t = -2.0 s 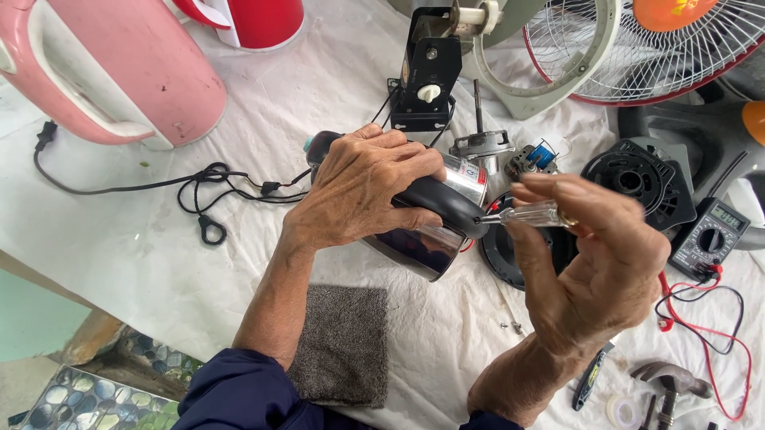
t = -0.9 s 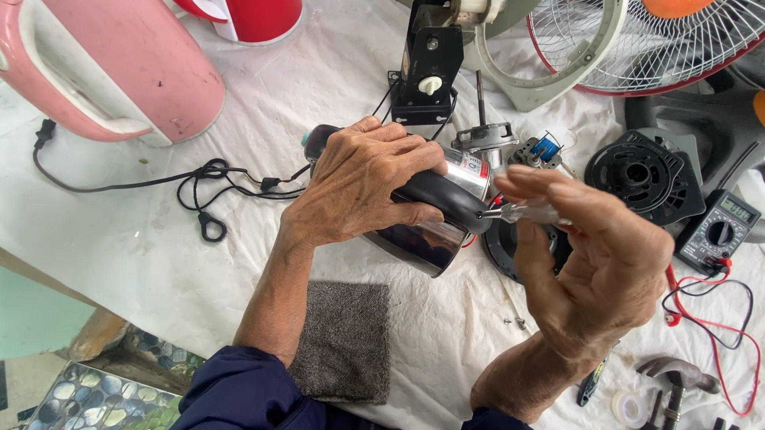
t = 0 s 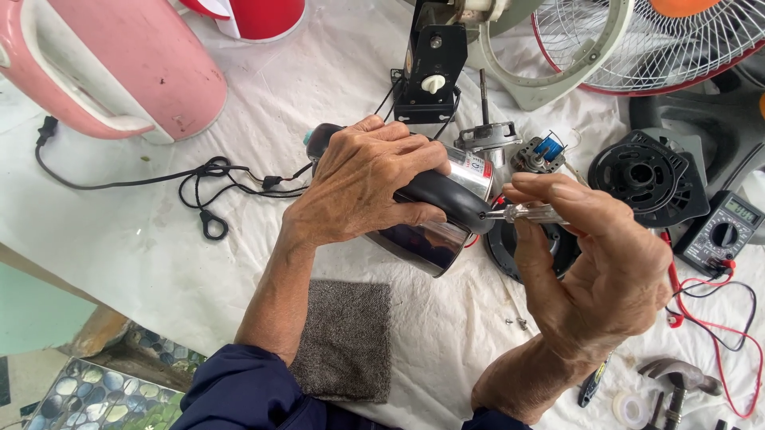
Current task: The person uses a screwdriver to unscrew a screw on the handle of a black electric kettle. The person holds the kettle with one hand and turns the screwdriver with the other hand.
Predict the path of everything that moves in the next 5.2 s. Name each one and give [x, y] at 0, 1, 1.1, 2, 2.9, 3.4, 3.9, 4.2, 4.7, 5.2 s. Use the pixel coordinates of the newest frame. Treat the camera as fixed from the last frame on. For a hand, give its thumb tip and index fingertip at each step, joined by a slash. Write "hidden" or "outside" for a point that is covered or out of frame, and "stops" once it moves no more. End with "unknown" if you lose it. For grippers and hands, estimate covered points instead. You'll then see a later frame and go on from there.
clear-handled tester screwdriver: [532, 213] [546, 216] [550, 213] [534, 213] [533, 212] [534, 207] [538, 191] [528, 192] [521, 195] [536, 200]
right hand: [518, 218]/[557, 201] [545, 213]/[607, 205] [548, 205]/[610, 203] [529, 221]/[577, 206] [523, 210]/[568, 196] [499, 201]/[554, 193] [511, 196]/[578, 170] [496, 194]/[553, 167] [510, 199]/[569, 165] [512, 204]/[587, 179]

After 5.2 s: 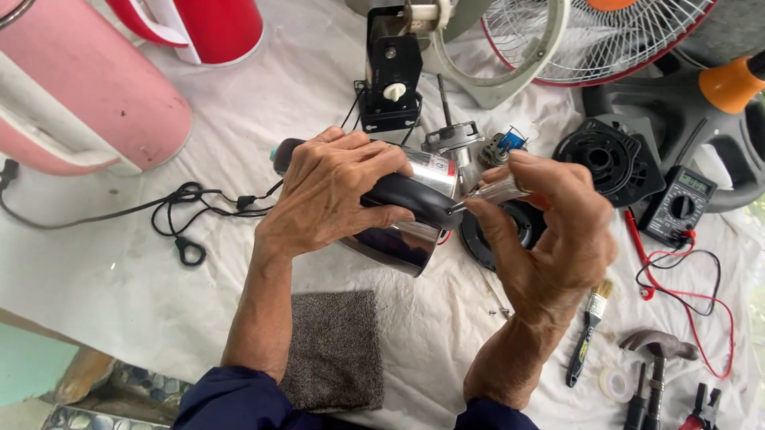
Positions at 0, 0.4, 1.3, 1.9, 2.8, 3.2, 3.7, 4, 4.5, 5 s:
clear-handled tester screwdriver: [495, 192] [499, 190] [513, 184] [558, 143] [532, 146] [522, 148] [518, 138] [519, 137] [513, 135] [531, 137]
left hand: [423, 208]/[397, 176] [426, 212]/[397, 175] [427, 211]/[400, 169] [435, 183]/[418, 142] stops
right hand: [474, 198]/[537, 168] [485, 190]/[531, 159] [519, 167]/[563, 146] [557, 125]/[638, 96] [514, 137]/[593, 98] [500, 144]/[579, 96] [504, 136]/[575, 93] [495, 137]/[579, 95] [496, 144]/[530, 118] [517, 146]/[599, 86]

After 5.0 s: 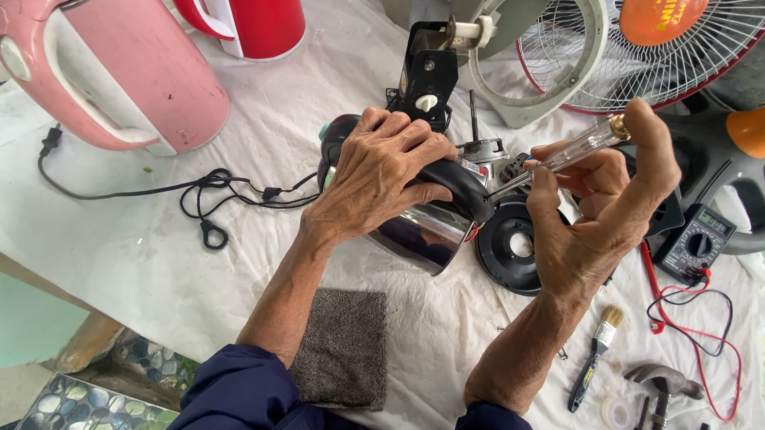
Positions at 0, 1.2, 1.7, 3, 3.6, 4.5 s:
clear-handled tester screwdriver: [563, 158] [551, 161] [549, 160] [530, 182] [539, 182] [528, 195]
left hand: [460, 192]/[448, 153] [461, 192]/[448, 155] [461, 192]/[447, 156] [449, 207]/[435, 170] stops
right hand: [548, 165]/[636, 115] [531, 165]/[610, 121] [531, 165]/[609, 121] [493, 183]/[576, 155] [501, 179]/[593, 153] [490, 187]/[554, 172]

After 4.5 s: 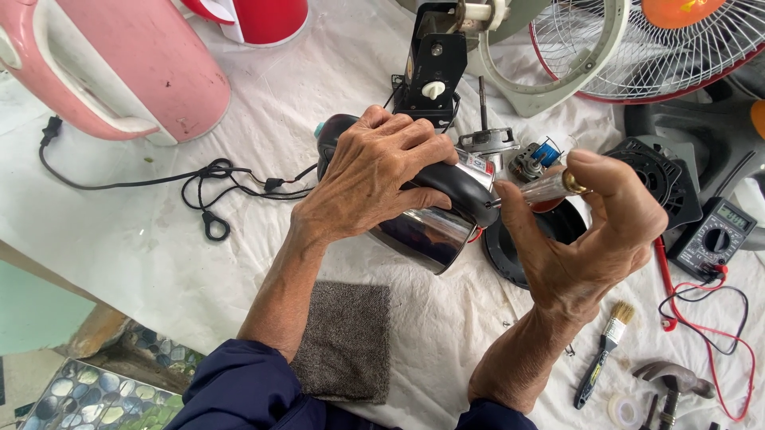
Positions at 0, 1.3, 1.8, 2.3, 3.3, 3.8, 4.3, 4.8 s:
clear-handled tester screwdriver: [540, 190] [544, 185] [549, 180] [537, 176] [545, 178] [541, 172] [547, 176] [553, 175]
right hand: [499, 181]/[569, 165] [502, 176]/[580, 157] [515, 162]/[600, 144] [512, 178]/[580, 153] [524, 179]/[588, 157] [521, 174]/[596, 147] [520, 176]/[599, 151] [532, 173]/[614, 152]

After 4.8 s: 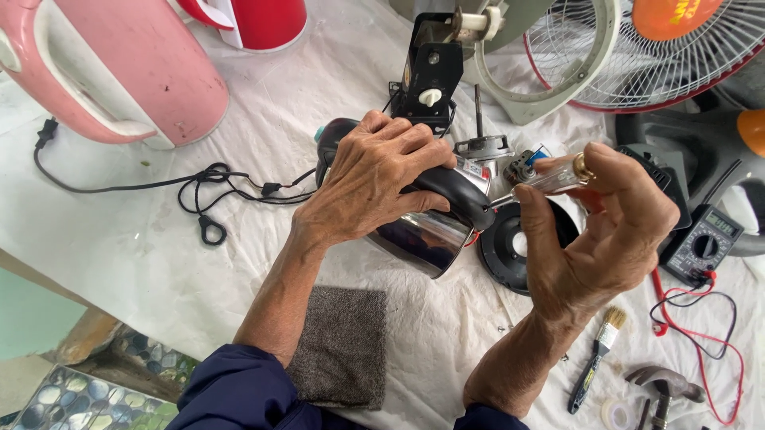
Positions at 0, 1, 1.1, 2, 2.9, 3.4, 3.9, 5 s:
clear-handled tester screwdriver: [546, 184] [542, 182] [542, 183] [548, 182] [552, 185] [557, 187] [564, 187] [559, 184]
right hand: [525, 183]/[602, 163] [515, 179]/[587, 152] [516, 178]/[590, 152] [527, 180]/[602, 153] [536, 183]/[601, 149] [537, 175]/[604, 148] [549, 178]/[623, 151] [535, 168]/[622, 149]

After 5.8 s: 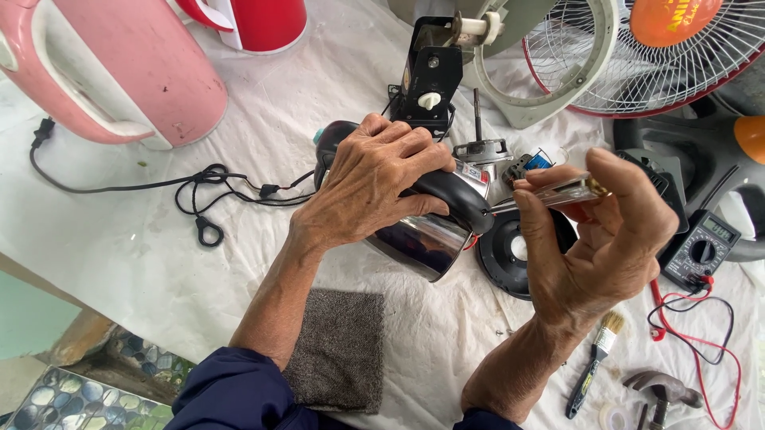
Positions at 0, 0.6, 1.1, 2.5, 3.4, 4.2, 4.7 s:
clear-handled tester screwdriver: [550, 196] [552, 194] [529, 195] [545, 192] stops
right hand: [529, 180]/[607, 167] [526, 178]/[603, 162] [500, 191]/[545, 178] [521, 187]/[606, 172] [538, 182]/[618, 170] [551, 178]/[618, 162] [544, 184]/[610, 162]

